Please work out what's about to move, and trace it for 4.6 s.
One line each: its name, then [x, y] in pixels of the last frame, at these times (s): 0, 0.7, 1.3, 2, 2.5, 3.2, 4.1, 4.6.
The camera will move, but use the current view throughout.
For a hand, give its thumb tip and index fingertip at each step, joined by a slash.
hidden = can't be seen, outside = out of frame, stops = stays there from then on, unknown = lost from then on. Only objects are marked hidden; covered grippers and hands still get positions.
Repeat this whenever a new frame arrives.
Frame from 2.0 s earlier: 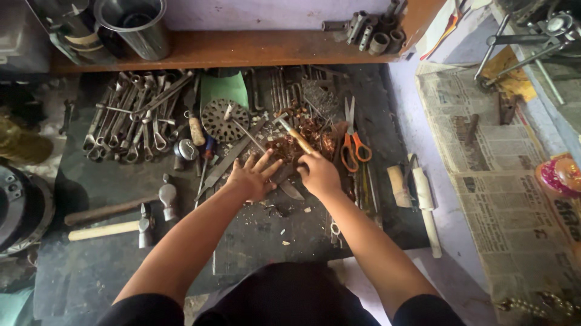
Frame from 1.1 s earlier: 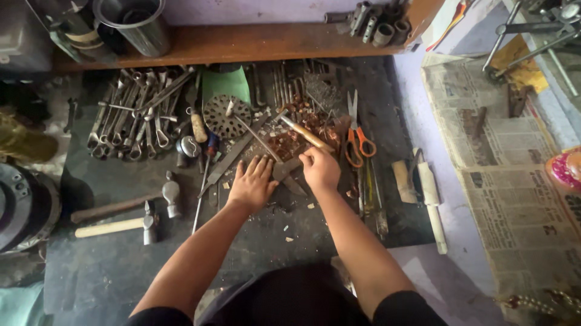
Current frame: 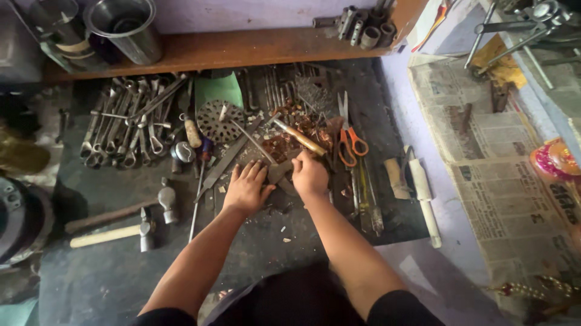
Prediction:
large metal shears: [278, 173] [269, 161] [252, 145] [252, 144] [245, 149] [252, 143] stops
small piece of sandpaper: [286, 168] [283, 158] [273, 143] [286, 139] [275, 151] [355, 103] [347, 108] [269, 138]
perforated metal disc with shaft: [221, 120] [221, 120] [221, 120] [221, 120] [221, 120] [224, 117] [192, 110] [192, 110]
left hand: [274, 188]/[265, 166] [259, 171]/[252, 158] [247, 162]/[241, 159] [248, 162]/[241, 157] [240, 150]/[230, 145] [215, 111]/[213, 108] [240, 147]/[240, 128] [253, 162]/[251, 144]
right hand: [292, 161]/[297, 162] [291, 164]/[286, 151] [272, 157]/[273, 138] [291, 147]/[290, 135] [277, 162]/[274, 153] [346, 115]/[355, 110] [343, 119]/[347, 116] [269, 144]/[269, 128]

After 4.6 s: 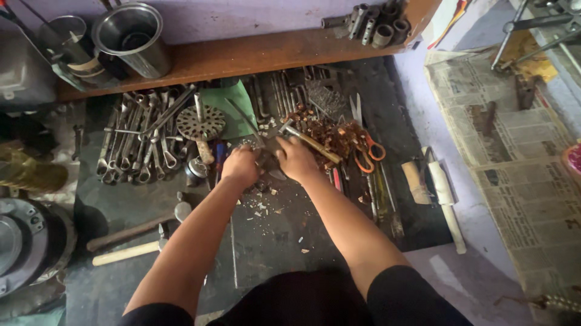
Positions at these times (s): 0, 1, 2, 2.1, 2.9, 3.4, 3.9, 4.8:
right hand: [278, 153]/[277, 137] [289, 168]/[275, 140] [287, 170]/[268, 145] [289, 171]/[269, 149] [287, 175]/[273, 145] [290, 171]/[275, 143] [291, 172]/[278, 143] [280, 169]/[273, 146]

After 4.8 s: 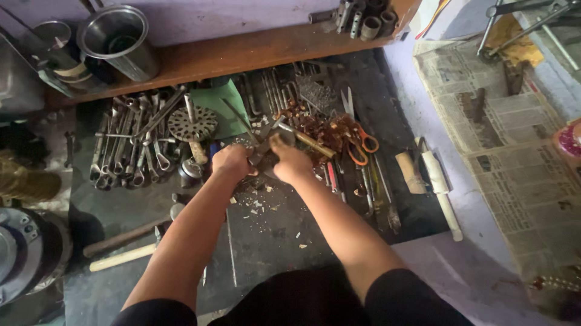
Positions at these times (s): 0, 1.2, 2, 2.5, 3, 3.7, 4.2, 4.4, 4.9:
small piece of sandpaper: [275, 142] [270, 159] [266, 160] [265, 164] [268, 168] [272, 170] [269, 173] [264, 161] [263, 161]
right hand: [278, 166]/[270, 144] [274, 169]/[271, 170] [274, 166]/[266, 163] [267, 176]/[268, 169] [270, 174]/[272, 170] [277, 173]/[275, 174] [276, 177]/[273, 176] [269, 168]/[265, 167] [267, 166]/[265, 165]

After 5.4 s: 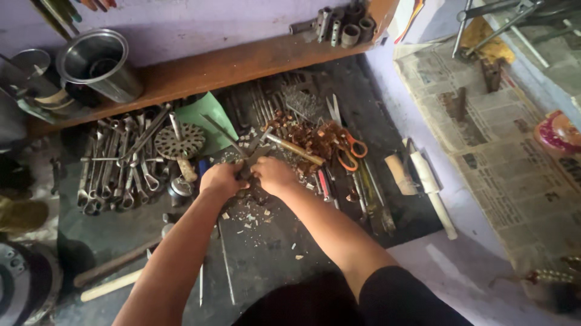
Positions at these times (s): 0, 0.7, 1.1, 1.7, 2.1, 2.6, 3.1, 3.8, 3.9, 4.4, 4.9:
large metal shears: [247, 164] [251, 161] [252, 162] [252, 161] [249, 161] [255, 163] [254, 160] [249, 160] [251, 160] [255, 154] [250, 155]
small piece of sandpaper: [253, 172] [261, 187] [264, 186] [277, 184] [306, 167] [266, 175] [264, 174] [254, 170] [256, 171] [260, 167] [295, 169]
left hand: [248, 187]/[243, 163] [251, 186]/[246, 162] [251, 186]/[246, 161] [252, 180]/[246, 160] [243, 178]/[239, 163] [254, 185]/[251, 161] [251, 182]/[248, 159] [250, 180]/[249, 158] [250, 180]/[248, 156] [254, 175]/[252, 153] [250, 181]/[248, 156]
right hand: [258, 174]/[256, 172] [267, 188]/[263, 189] [271, 189]/[270, 190] [287, 184]/[285, 183] [298, 170]/[298, 165] [269, 179]/[265, 177] [268, 181]/[265, 178] [259, 175]/[256, 173] [258, 175]/[256, 174] [260, 175]/[255, 172] [288, 169]/[287, 166]

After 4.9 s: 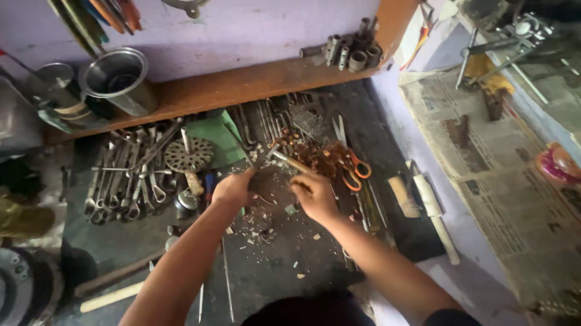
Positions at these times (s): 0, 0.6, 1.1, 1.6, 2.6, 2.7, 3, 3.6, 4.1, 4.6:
large metal shears: [254, 171] [235, 112] [251, 158] [264, 167] [251, 184] stops
small piece of sandpaper: [298, 186] [340, 153] [317, 182] [305, 189] [272, 173] [271, 175] [266, 181] [264, 178] [272, 176] [265, 185]
left hand: [253, 196]/[252, 172] [236, 121]/[236, 131] [247, 164]/[240, 159] [278, 210]/[263, 189] [247, 206]/[247, 183] [251, 216]/[247, 186] [247, 233]/[243, 189] [251, 229]/[251, 170] stops
right hand: [292, 185]/[291, 182] [339, 156]/[338, 154] [305, 180]/[305, 177] [297, 188]/[298, 182] [275, 174]/[272, 171] [276, 179]/[270, 175] [275, 186]/[267, 180] [273, 195]/[263, 177] [285, 193]/[269, 175] [284, 194]/[267, 179]

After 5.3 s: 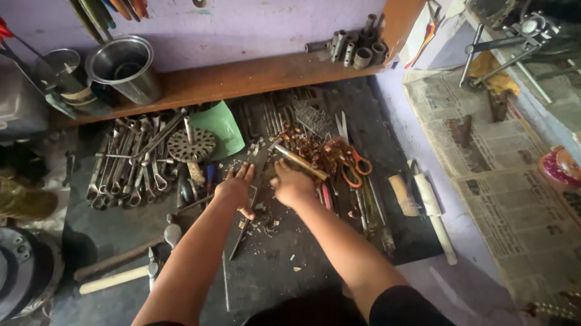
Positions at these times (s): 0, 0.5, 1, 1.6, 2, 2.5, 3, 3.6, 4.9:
small piece of sandpaper: [275, 168] [274, 168] [267, 178] [266, 181] [269, 178] [269, 176] [268, 180] [267, 181] [266, 185]
left hand: [249, 221]/[252, 164] [250, 220]/[252, 163] [249, 218]/[251, 161] [249, 218]/[252, 182] [253, 212]/[250, 162] [246, 213]/[249, 163] [251, 213]/[258, 169] [258, 199]/[251, 160] [253, 195]/[250, 166]
right hand: [277, 185]/[278, 165] [271, 182]/[278, 165] [269, 190]/[271, 169] stops

